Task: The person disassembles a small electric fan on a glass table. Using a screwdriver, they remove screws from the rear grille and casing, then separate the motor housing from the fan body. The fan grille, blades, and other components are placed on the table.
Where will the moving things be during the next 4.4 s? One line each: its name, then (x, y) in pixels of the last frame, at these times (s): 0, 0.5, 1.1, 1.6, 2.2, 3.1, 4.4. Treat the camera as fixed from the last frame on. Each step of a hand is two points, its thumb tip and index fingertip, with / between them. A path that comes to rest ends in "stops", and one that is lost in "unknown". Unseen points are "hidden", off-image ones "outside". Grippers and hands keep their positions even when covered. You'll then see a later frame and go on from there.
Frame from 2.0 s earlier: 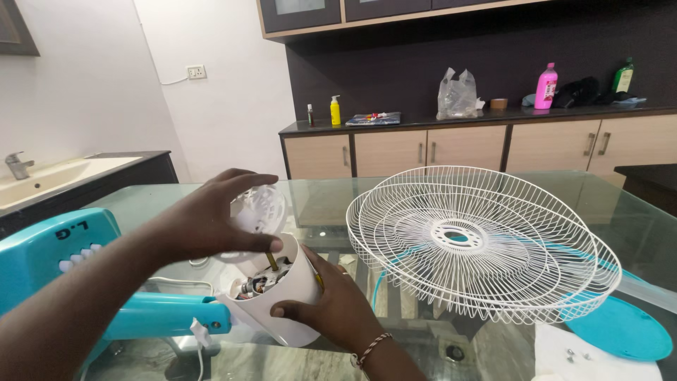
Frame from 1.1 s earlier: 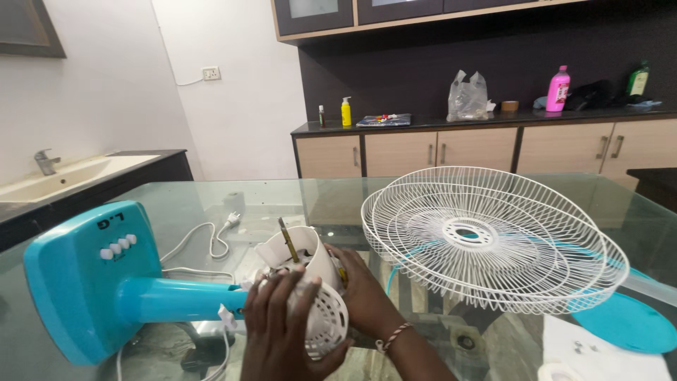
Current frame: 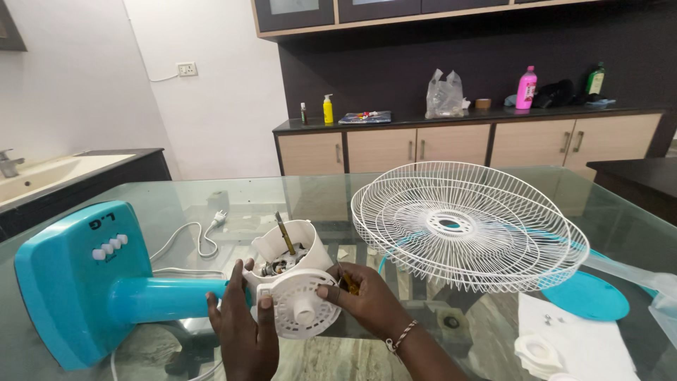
white cylindrical motor housing: (295, 250) (295, 250) (295, 250) (295, 250) (295, 250) (290, 272) (297, 274)
white perforated round motor cover: (300, 304) (376, 286) (460, 324) (447, 321) (459, 324) stops
yellow-handled screwdriver: (348, 283) (435, 288) (488, 348) (458, 326) (418, 339) (433, 366) (433, 366)
left hand: (266, 294)/(237, 263) (274, 293)/(242, 263) (275, 290)/(240, 264) (274, 290)/(240, 264) (272, 289)/(241, 264) (273, 299)/(243, 266) (272, 303)/(255, 264)
right hand: (320, 294)/(321, 290) (401, 289)/(406, 283) (480, 351)/(468, 329) (456, 336)/(439, 314) (411, 344)/(420, 328) (270, 296)/(319, 218) (277, 292)/(315, 227)

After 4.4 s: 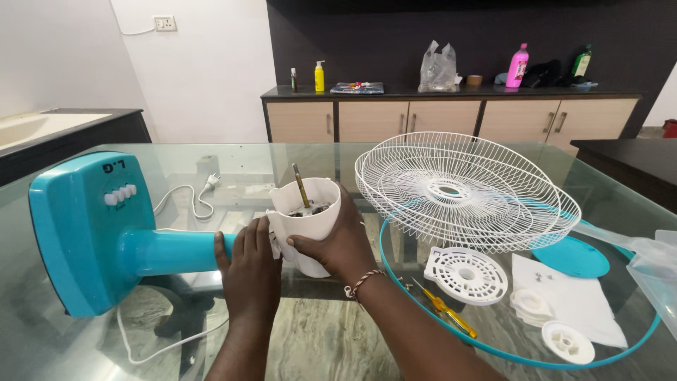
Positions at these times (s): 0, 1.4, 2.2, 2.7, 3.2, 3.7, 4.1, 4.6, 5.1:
teal fan body with motor: (140, 253) (130, 254) (119, 256) (109, 257) (102, 258) (103, 260) (107, 258) stops
white cylindrical motor housing: (309, 226) (309, 233) (303, 234) (309, 233) (326, 227) (335, 225) (336, 224) stops
left hand: (280, 258)/(263, 219) (276, 259)/(255, 215) (267, 256)/(244, 207) (264, 248)/(234, 204) (267, 235)/(229, 204) (267, 237)/(231, 205) (267, 240)/(234, 206) stops
right hand: (290, 244)/(326, 182) (294, 267)/(344, 198) (295, 273)/(336, 198) (306, 274)/(338, 198) (325, 262)/(348, 199) (344, 255)/(355, 201) (347, 258)/(355, 198) (347, 254)/(363, 197) (349, 252)/(363, 197)

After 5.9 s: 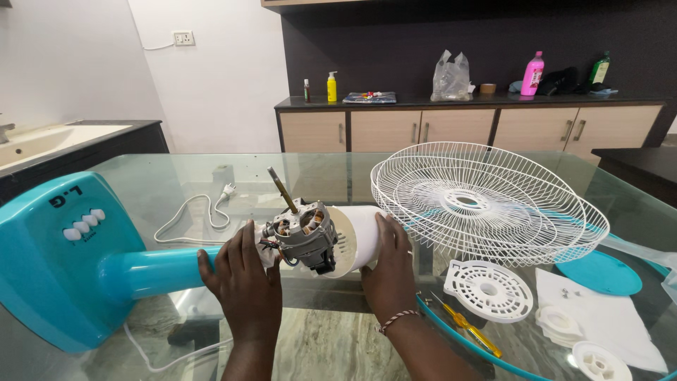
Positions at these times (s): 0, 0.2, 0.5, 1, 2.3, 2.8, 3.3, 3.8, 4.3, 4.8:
right hand: (361, 268)/(377, 215) (363, 273)/(377, 213) (362, 275)/(378, 215) (360, 269)/(380, 216) (375, 253)/(388, 229) (379, 251)/(386, 232) (379, 250)/(388, 233) (377, 249)/(387, 231) (360, 255)/(385, 228) (341, 250)/(376, 219)

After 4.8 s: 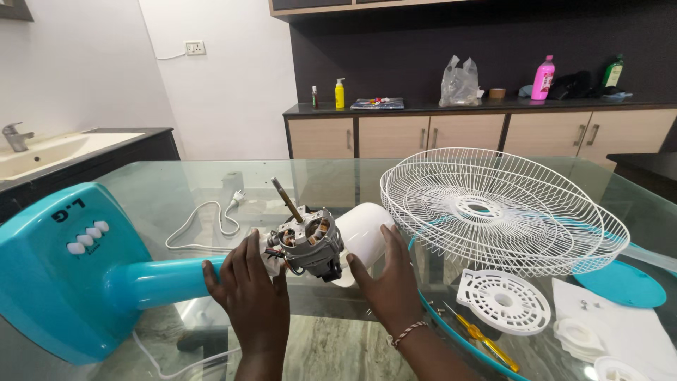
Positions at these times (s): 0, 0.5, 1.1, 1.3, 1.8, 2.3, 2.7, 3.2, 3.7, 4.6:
teal fan body with motor: (129, 286) (125, 287) (125, 286) (123, 287) (124, 284) (126, 281) (131, 281) (132, 282) (128, 288) (143, 272)
white cylindrical motor housing: (364, 238) (364, 232) (364, 234) (360, 238) (360, 236) (357, 229) (352, 224) (348, 233) stops
left hand: (284, 269)/(253, 234) (281, 272)/(249, 234) (280, 273)/(249, 235) (281, 272)/(249, 236) (279, 273)/(251, 236) (279, 275)/(252, 236) (281, 285)/(260, 236) (277, 280)/(262, 240) (269, 284)/(260, 249) (281, 290)/(255, 258)
right hand: (350, 257)/(385, 226) (389, 250)/(394, 231) (394, 250)/(399, 225) (392, 249)/(396, 226) (389, 252)/(399, 226) (358, 276)/(351, 252) (357, 260)/(348, 255) (361, 277)/(358, 269) (373, 298)/(378, 285) (370, 296)/(364, 277)

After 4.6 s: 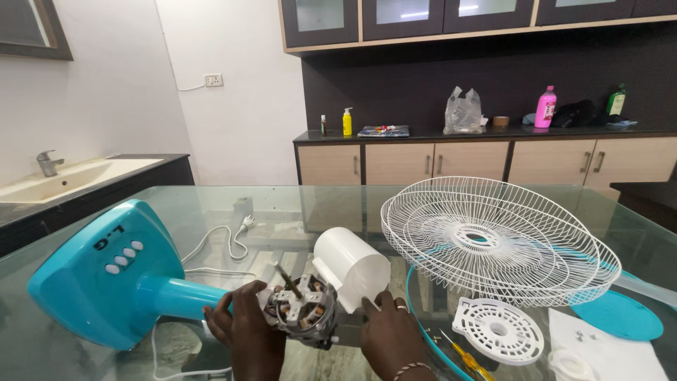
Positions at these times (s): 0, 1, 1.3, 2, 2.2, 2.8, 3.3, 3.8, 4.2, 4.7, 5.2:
teal fan body with motor: (159, 295) (165, 286) (165, 289) (161, 290) (161, 290) (162, 289) (177, 276) (168, 278) (170, 277) (161, 279) (139, 287)
left hand: (285, 315)/(261, 284) (277, 312)/(264, 279) (280, 309)/(265, 280) (277, 320)/(263, 281) (274, 320)/(264, 283) (273, 325)/(266, 280) (260, 336)/(258, 289) (248, 330)/(238, 294) (245, 327)/(240, 293) (255, 325)/(246, 288) (153, 316)/(119, 290)
right hand: (371, 323)/(366, 303) (365, 319)/(368, 289) (367, 321)/(373, 303) (366, 322)/(367, 299) (369, 321)/(366, 301) (366, 322)/(360, 294) (363, 321)/(359, 296) (365, 321)/(362, 300) (361, 320)/(354, 300) (249, 358)/(283, 296) (251, 337)/(272, 292)

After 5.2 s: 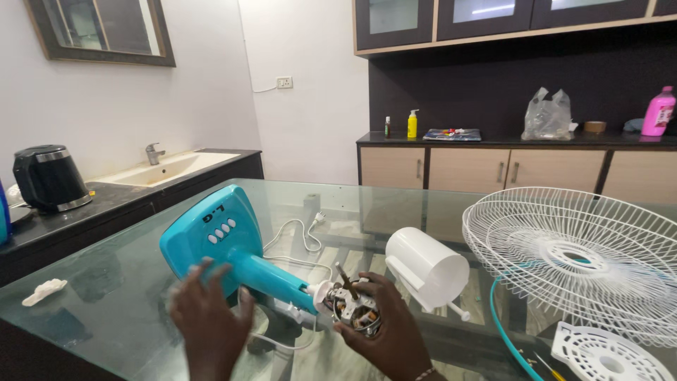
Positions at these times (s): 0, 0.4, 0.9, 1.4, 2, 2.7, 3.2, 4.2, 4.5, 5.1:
teal fan body with motor: (243, 267) (228, 270) (228, 278) (246, 289) (272, 288) (311, 279) (344, 284) (374, 282) (366, 284) (364, 284)
left hand: (246, 295)/(221, 267) (195, 264)/(164, 259) (203, 277)/(167, 283) (233, 312)/(201, 293) (270, 329)/(225, 301) (333, 347)/(305, 300) (312, 321)/(267, 301) (342, 323)/(323, 319) (350, 336)/(331, 331) (354, 342)/(334, 341)
right hand: (337, 328)/(356, 287) (341, 297)/(353, 264) (352, 272)/(378, 240) (360, 280)/(382, 236) (341, 294)/(372, 253) (327, 344)/(340, 300) (362, 315)/(386, 286) (421, 295)/(438, 266) (426, 295)/(431, 265) (429, 294)/(425, 274)

